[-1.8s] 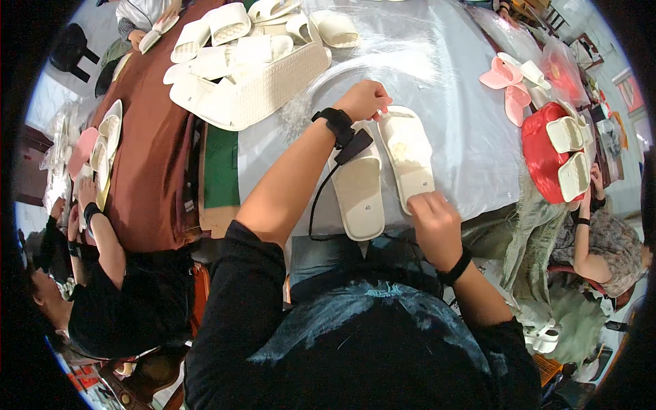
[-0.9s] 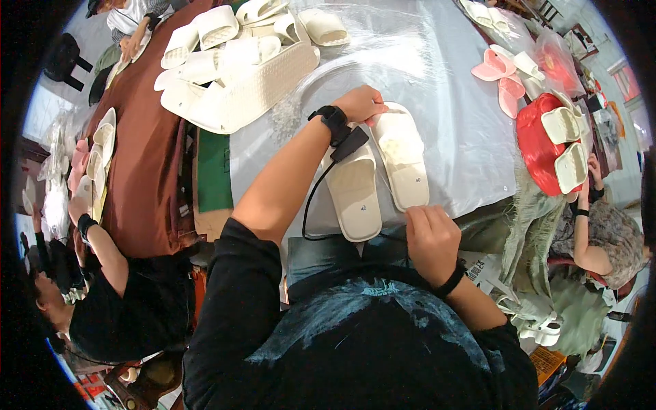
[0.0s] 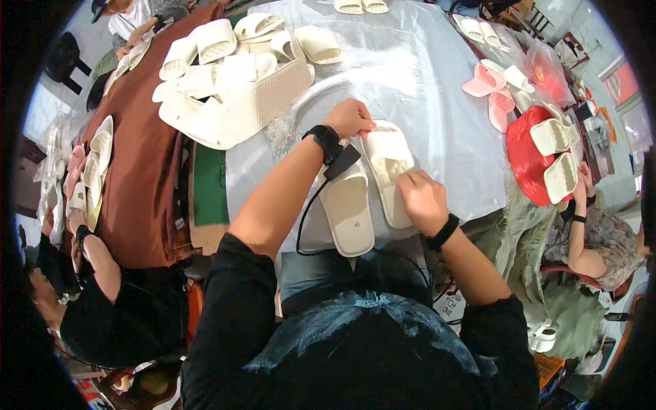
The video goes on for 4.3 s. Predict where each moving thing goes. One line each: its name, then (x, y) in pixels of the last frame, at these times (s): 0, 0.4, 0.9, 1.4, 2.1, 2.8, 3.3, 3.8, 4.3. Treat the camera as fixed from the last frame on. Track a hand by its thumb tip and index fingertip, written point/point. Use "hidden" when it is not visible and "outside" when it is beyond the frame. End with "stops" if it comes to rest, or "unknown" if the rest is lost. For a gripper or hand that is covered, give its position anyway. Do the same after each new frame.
left hand: (373, 126)/(368, 126) (380, 121)/(372, 121) (373, 107)/(367, 104) (336, 106)/(341, 108) (336, 119)/(342, 121) (346, 122)/(353, 123) (339, 130)/(342, 129) (330, 130)/(335, 128) (333, 134)/(334, 134)
right hand: (407, 189)/(406, 185) (405, 182)/(402, 177) (399, 128)/(401, 116) (366, 113)/(364, 116) (356, 126)/(357, 129) (356, 128)/(358, 131) (353, 134)/(354, 133) (349, 131)/(347, 132) (347, 137)/(349, 137)

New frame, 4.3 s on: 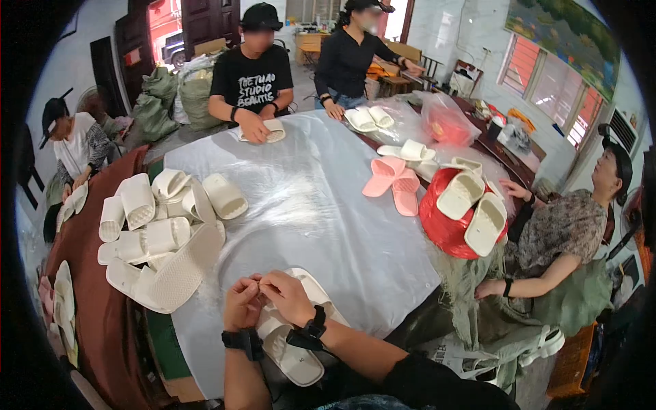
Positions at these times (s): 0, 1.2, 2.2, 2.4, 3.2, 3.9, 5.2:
left hand: (252, 285)/(253, 285) (254, 285)/(255, 285) (253, 281)/(256, 281) (258, 277)/(261, 276) (272, 271)/(274, 269) stops
right hand: (263, 288)/(266, 286) (262, 285)/(265, 282) (262, 281)/(264, 277) (270, 279)/(270, 275) (281, 271)/(283, 273) stops

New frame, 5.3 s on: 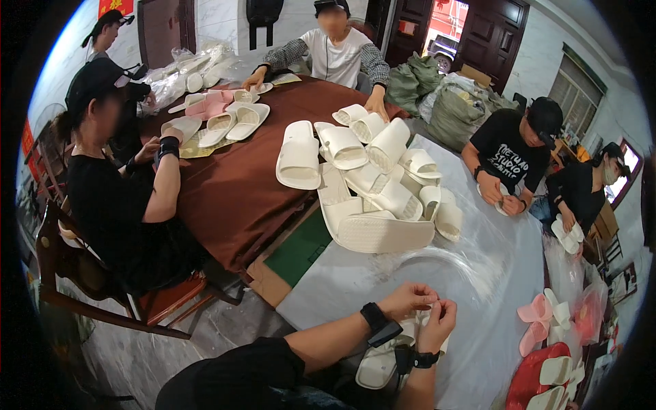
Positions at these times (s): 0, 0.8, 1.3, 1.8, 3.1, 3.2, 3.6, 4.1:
right hand: (439, 304)/(439, 306) (435, 303)/(435, 303) (434, 304)/(435, 306) (435, 305)/(435, 307) (435, 304)/(435, 305) (435, 303)/(436, 303) (428, 342)/(432, 337) (389, 352)/(400, 333)

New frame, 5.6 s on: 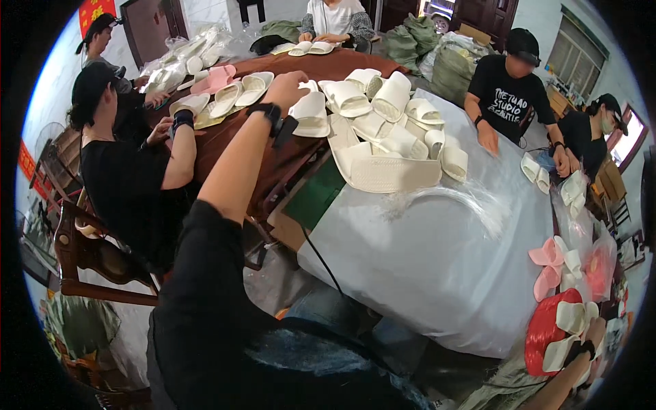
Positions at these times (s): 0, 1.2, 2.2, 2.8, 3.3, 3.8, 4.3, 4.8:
cream slide slipper: (310, 111) (347, 125) (398, 280) stops
cream slide slipper: (345, 97) (422, 189) (446, 278) (437, 287) stops
left hand: (310, 91)/(305, 81) (373, 156)/(386, 154) (415, 239)/(419, 237) (434, 226)/(435, 222) (458, 229)/(456, 225) (445, 231)/(443, 231) stops
right hand: (596, 317)/(599, 319) (424, 262)/(472, 212) (471, 254)/(479, 242) (442, 283)/(460, 252) (464, 236)/(463, 226) (450, 235)/(451, 234) stops

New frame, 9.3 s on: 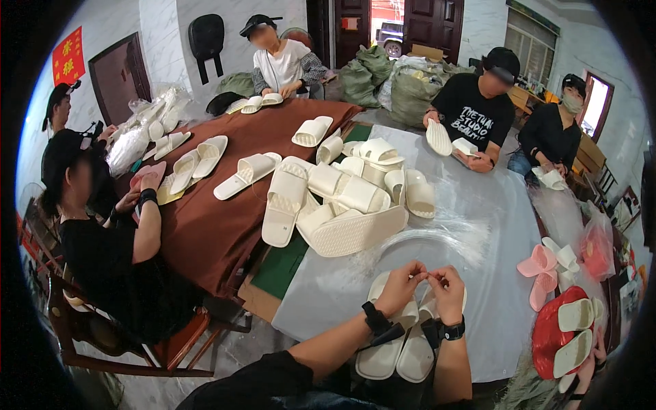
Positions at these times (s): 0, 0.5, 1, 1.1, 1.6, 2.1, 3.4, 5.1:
cream slide slipper: (384, 333) (384, 333) (384, 333) (384, 333) (384, 333) (384, 333) (463, 302) (568, 351)
cream slide slipper: (421, 338) (421, 338) (421, 338) (421, 338) (421, 338) (421, 338) (515, 296) hidden
cream slide slipper: (285, 201) (285, 201) (285, 201) (285, 201) (285, 201) (285, 201) (285, 201) (280, 184)
left hand: (425, 275)/(424, 274) (427, 275)/(425, 273) (428, 278)/(426, 277) (428, 278)/(427, 277) (427, 275)/(426, 274) (421, 266)/(420, 266) (390, 288)/(391, 287) (266, 177)/(267, 173)
right hand: (431, 280)/(434, 277) (432, 280)/(436, 278) (431, 281)/(435, 280) (432, 280)/(436, 279) (433, 278)/(436, 278) (443, 315)/(446, 305) (472, 313)/(483, 309) (528, 318)/(532, 305)

